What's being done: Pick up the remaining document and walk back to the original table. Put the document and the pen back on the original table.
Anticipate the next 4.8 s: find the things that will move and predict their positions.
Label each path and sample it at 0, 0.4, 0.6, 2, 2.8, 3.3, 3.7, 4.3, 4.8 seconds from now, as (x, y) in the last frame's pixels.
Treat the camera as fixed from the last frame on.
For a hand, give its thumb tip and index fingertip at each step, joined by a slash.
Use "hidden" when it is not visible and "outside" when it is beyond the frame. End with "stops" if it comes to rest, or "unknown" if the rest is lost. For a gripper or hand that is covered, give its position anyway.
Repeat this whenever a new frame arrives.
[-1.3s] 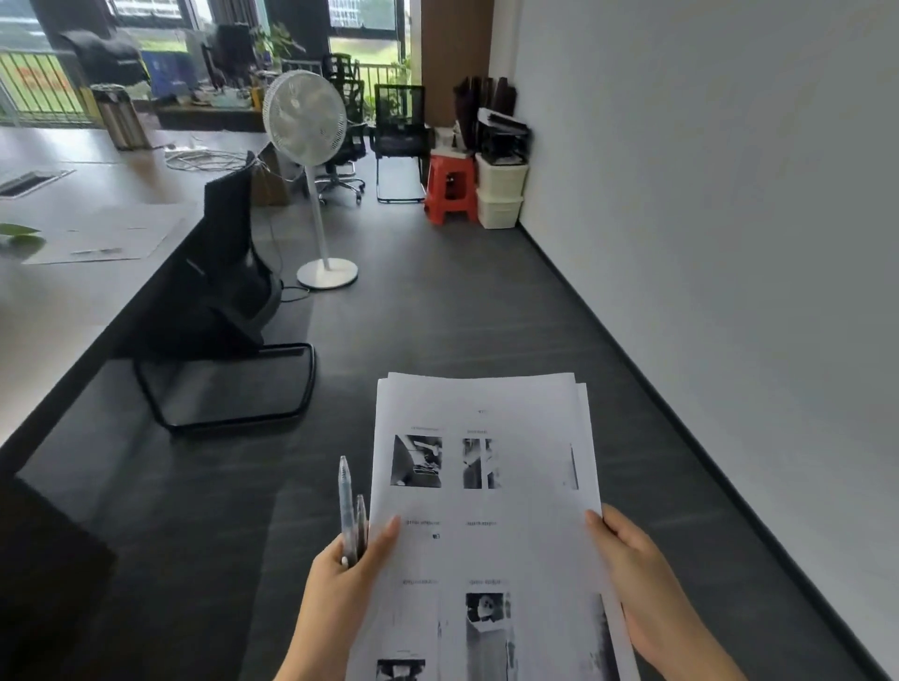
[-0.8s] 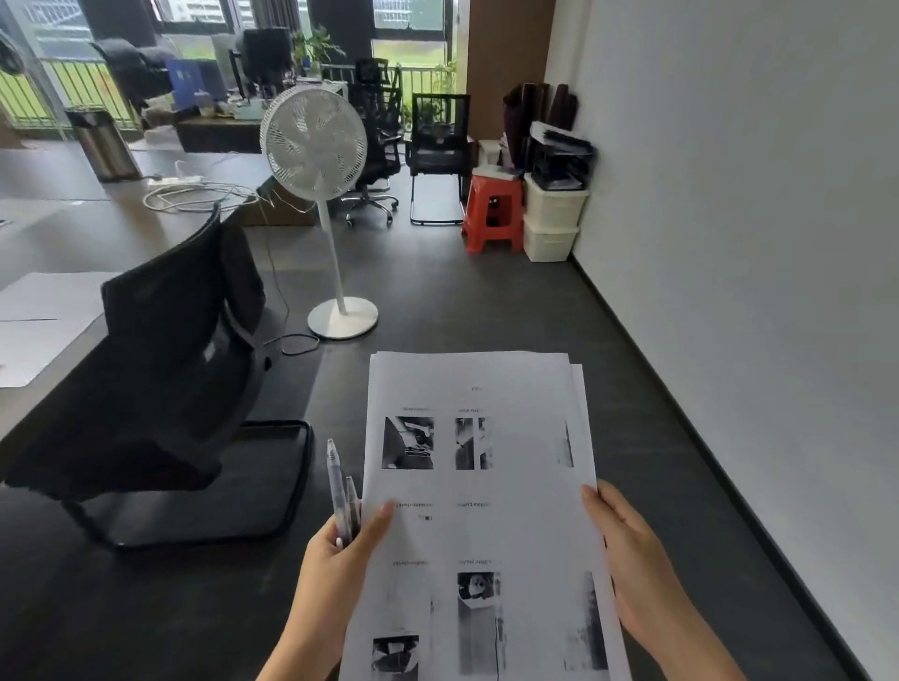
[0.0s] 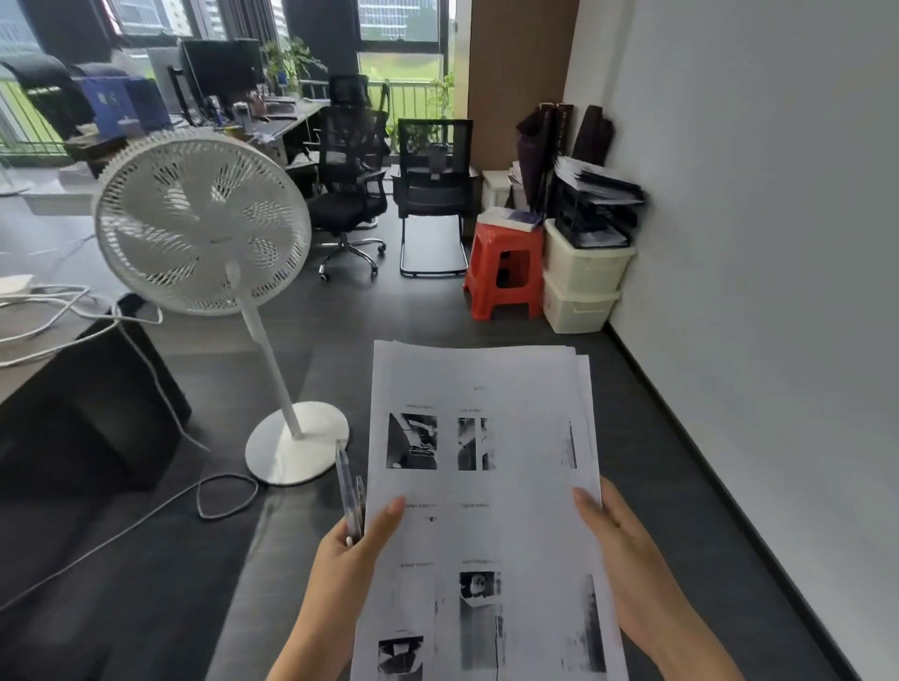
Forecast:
stack of printed papers: (485, 513) (458, 275) (443, 236) (244, 146) (126, 133) (117, 141) (126, 152) stops
bunch of clear pens: (350, 497) (385, 269) (385, 233) (211, 151) (91, 133) (90, 137) (103, 146) (116, 154) (117, 156)
left hand: (403, 497)/(411, 497) (414, 277)/(419, 276) (409, 244)/(414, 241) (227, 153)/(226, 156) (104, 135)/(107, 137) (100, 141)/(95, 141) (108, 149)/(107, 149) (114, 155)/(114, 155) (114, 158)/(116, 158)
right hand: (571, 489)/(558, 462) (506, 263)/(506, 247) (479, 227)/(483, 209) (264, 143)/(259, 145) (148, 131)/(145, 133) (140, 142)/(140, 143) (147, 153)/(150, 156) stops

